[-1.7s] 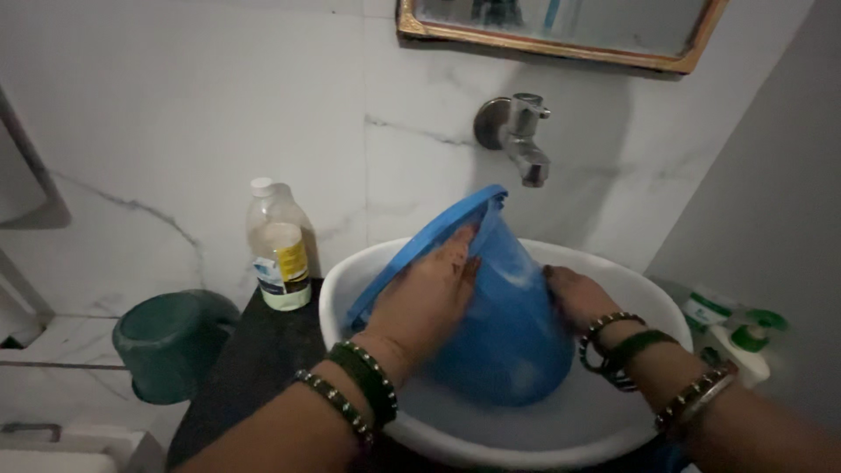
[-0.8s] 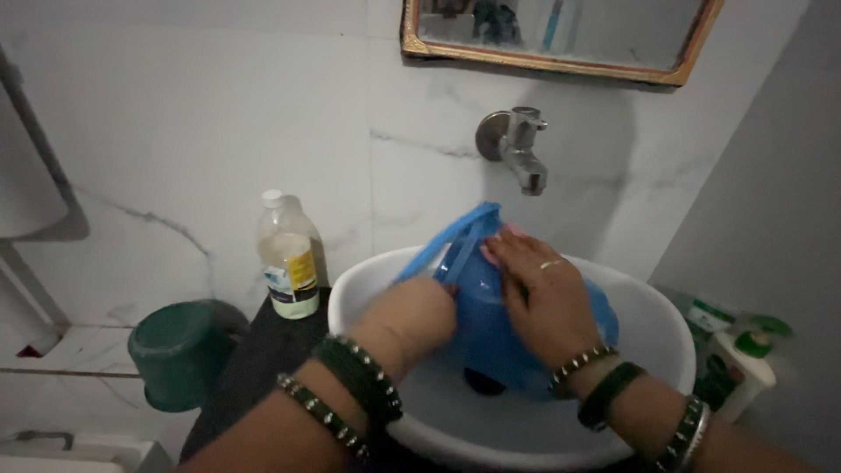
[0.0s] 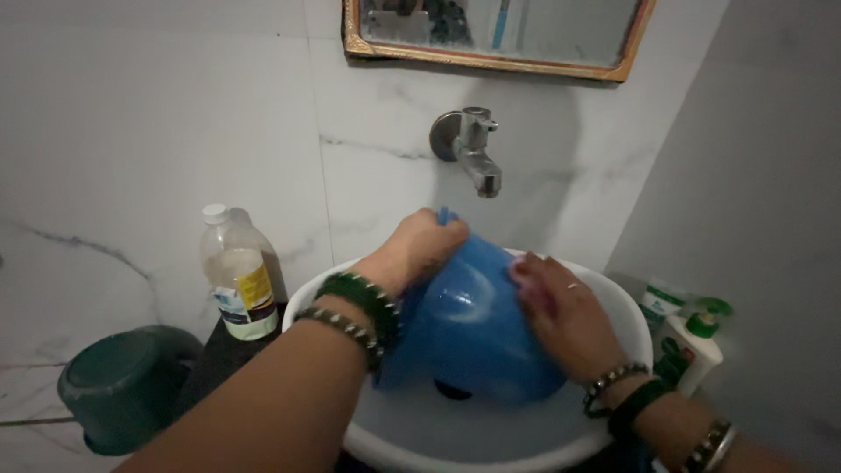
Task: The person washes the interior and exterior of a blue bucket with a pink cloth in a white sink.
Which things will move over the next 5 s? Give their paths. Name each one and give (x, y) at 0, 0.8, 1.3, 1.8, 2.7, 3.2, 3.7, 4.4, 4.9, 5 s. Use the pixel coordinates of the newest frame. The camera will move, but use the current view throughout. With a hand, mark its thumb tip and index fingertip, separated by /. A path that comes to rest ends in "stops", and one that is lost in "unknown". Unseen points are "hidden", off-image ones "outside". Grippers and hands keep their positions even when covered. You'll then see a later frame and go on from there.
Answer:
blue plastic bucket: (470, 315) (474, 322) (476, 329) (473, 335) (481, 331) (484, 334) (486, 334) (477, 334) (476, 314) (473, 314)
pink cloth: (524, 277) (462, 229) (453, 231) (434, 235) (443, 226) (417, 243) (436, 228) (438, 233) (525, 274) (529, 273)
left hand: (462, 224)/(447, 237) (433, 275)/(428, 246) (413, 271)/(406, 263) (402, 280)/(399, 314) (406, 278)/(403, 314) (402, 281)/(406, 316) (410, 284)/(408, 317) (404, 275)/(407, 305) stops
right hand: (522, 287)/(521, 256) (466, 232)/(459, 212) (462, 239)/(450, 229) (454, 256)/(439, 236) (454, 234)/(430, 216) (431, 279)/(413, 229) (442, 233)/(428, 223) (451, 268)/(434, 225) (526, 300)/(524, 257) (531, 301)/(533, 259)

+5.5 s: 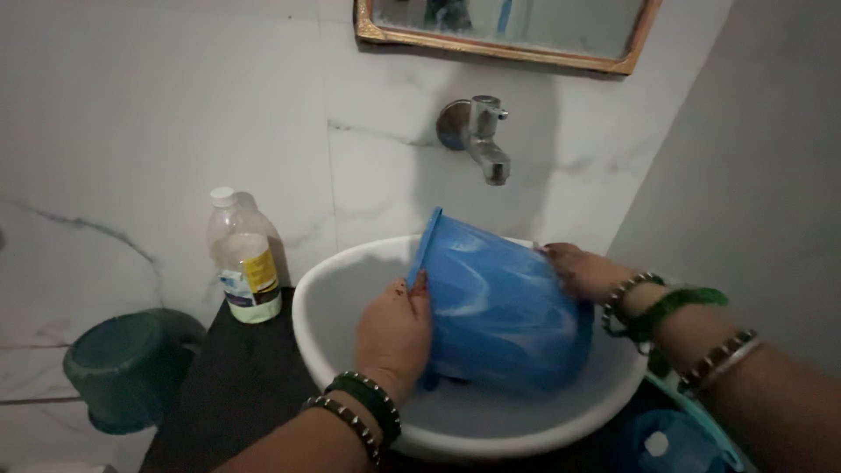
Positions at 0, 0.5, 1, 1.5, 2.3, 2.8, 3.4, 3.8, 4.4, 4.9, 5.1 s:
blue plastic bucket: (499, 307) (487, 310) (487, 304) (489, 312) (492, 315) (503, 322) (493, 322) (493, 322) (495, 326) (500, 313) (514, 288)
pink cloth: (540, 250) (454, 245) (486, 252) (437, 249) (451, 243) (446, 220) (451, 232) (451, 233) (493, 249) (477, 265) (467, 274)
left hand: (421, 272)/(416, 306) (417, 274)/(412, 308) (415, 273)/(410, 305) (409, 274)/(410, 301) (407, 270)/(410, 309) (412, 274)/(412, 308) (408, 272)/(412, 307) (409, 272)/(409, 310) (409, 277)/(404, 312) (425, 262)/(427, 277) (437, 277)/(443, 285)
right hand: (555, 277)/(539, 256) (465, 280)/(454, 238) (488, 296)/(473, 248) (442, 282)/(429, 255) (478, 262)/(459, 228) (465, 236)/(433, 213) (486, 254)/(454, 230) (493, 246)/(457, 234) (509, 251)/(483, 239) (542, 277)/(500, 234) (483, 294)/(456, 274)

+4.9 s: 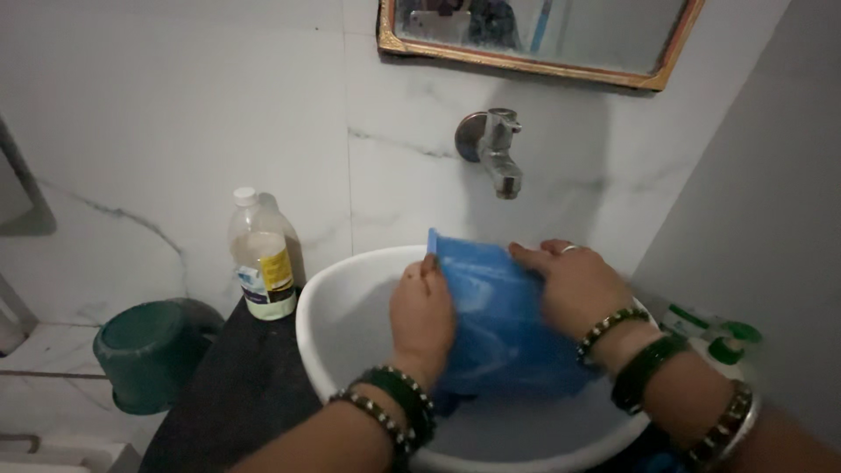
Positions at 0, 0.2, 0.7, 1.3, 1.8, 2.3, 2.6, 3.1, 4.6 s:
blue plastic bucket: (506, 322) (519, 297) (513, 297) (504, 310) (504, 309) (520, 301) (500, 311) stops
pink cloth: (481, 272) (470, 281) (475, 289) (524, 270) (527, 273) (460, 263) (480, 258) (509, 251) (434, 237)
left hand: (432, 266)/(434, 281) (441, 282)/(448, 290) (447, 294)/(448, 295) (455, 286)/(456, 294) (461, 289)/(467, 294) (443, 246)/(453, 246) (451, 282)/(447, 273) (460, 332)/(456, 284) (454, 316)/(436, 320)
right hand: (551, 288)/(509, 241) (484, 302)/(459, 280) (493, 321)/(460, 296) (506, 276)/(516, 263) (508, 281)/(518, 267) (470, 288)/(456, 267) (531, 252)/(520, 232) (514, 259)/(499, 235) (462, 238)/(437, 234)

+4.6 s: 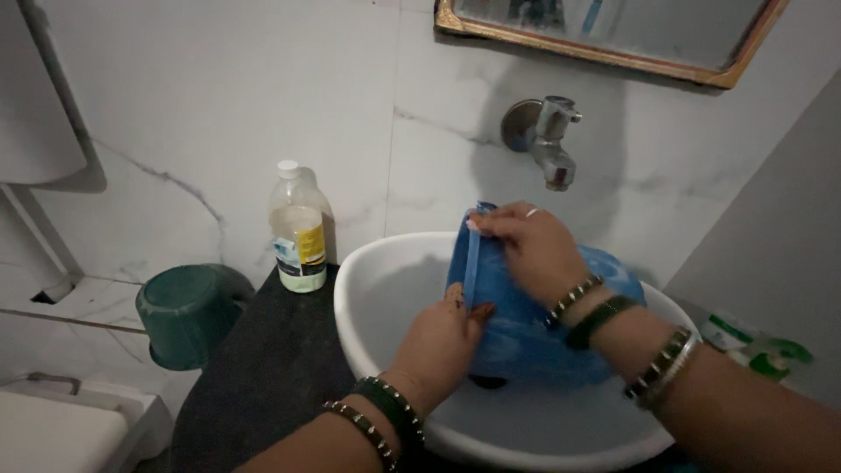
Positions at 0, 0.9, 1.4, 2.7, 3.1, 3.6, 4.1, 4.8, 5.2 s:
pink cloth: (472, 223) (491, 231) (487, 223) (529, 252) (488, 232) (488, 244) (487, 259) (487, 263) (477, 234)
left hand: (487, 306)/(466, 309) (487, 309)/(467, 306) (489, 313)/(467, 318) (510, 299)/(501, 240) (501, 303)/(498, 237) (504, 306)/(505, 254) (509, 302)/(502, 256) (502, 333)/(490, 294) (486, 307)/(459, 288)
right hand: (501, 227)/(475, 220) (506, 245)/(480, 236) (508, 238)/(480, 226) (548, 272)/(524, 244) (515, 245)/(489, 229) (513, 258)/(489, 244) (512, 264)/(494, 253) (510, 277)/(488, 266) (500, 235)/(483, 232)

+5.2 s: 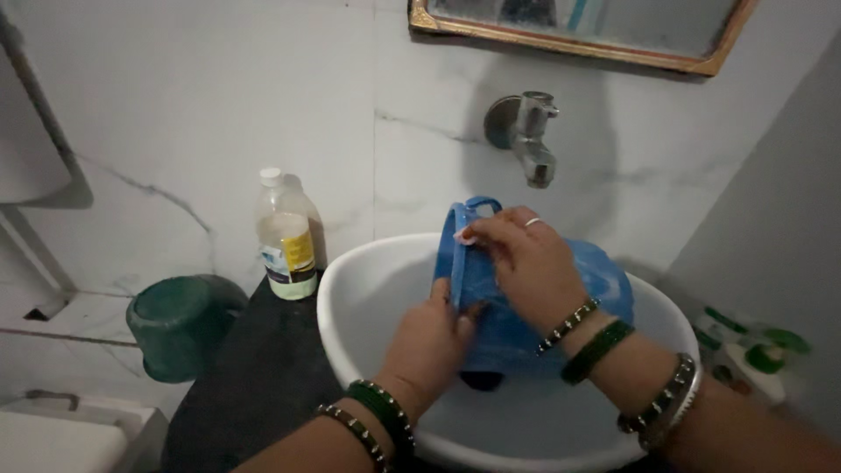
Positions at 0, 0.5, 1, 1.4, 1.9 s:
pink cloth: (464, 238) (464, 236) (463, 249) (485, 243) (494, 255)
left hand: (476, 310)/(449, 291) (471, 296)/(448, 300) (472, 297)/(453, 302) (478, 328)/(449, 290) (482, 335)/(453, 294)
right hand: (487, 238)/(469, 236) (487, 245)/(466, 239) (486, 257)/(470, 251) (501, 275)/(474, 245) (501, 301)/(480, 254)

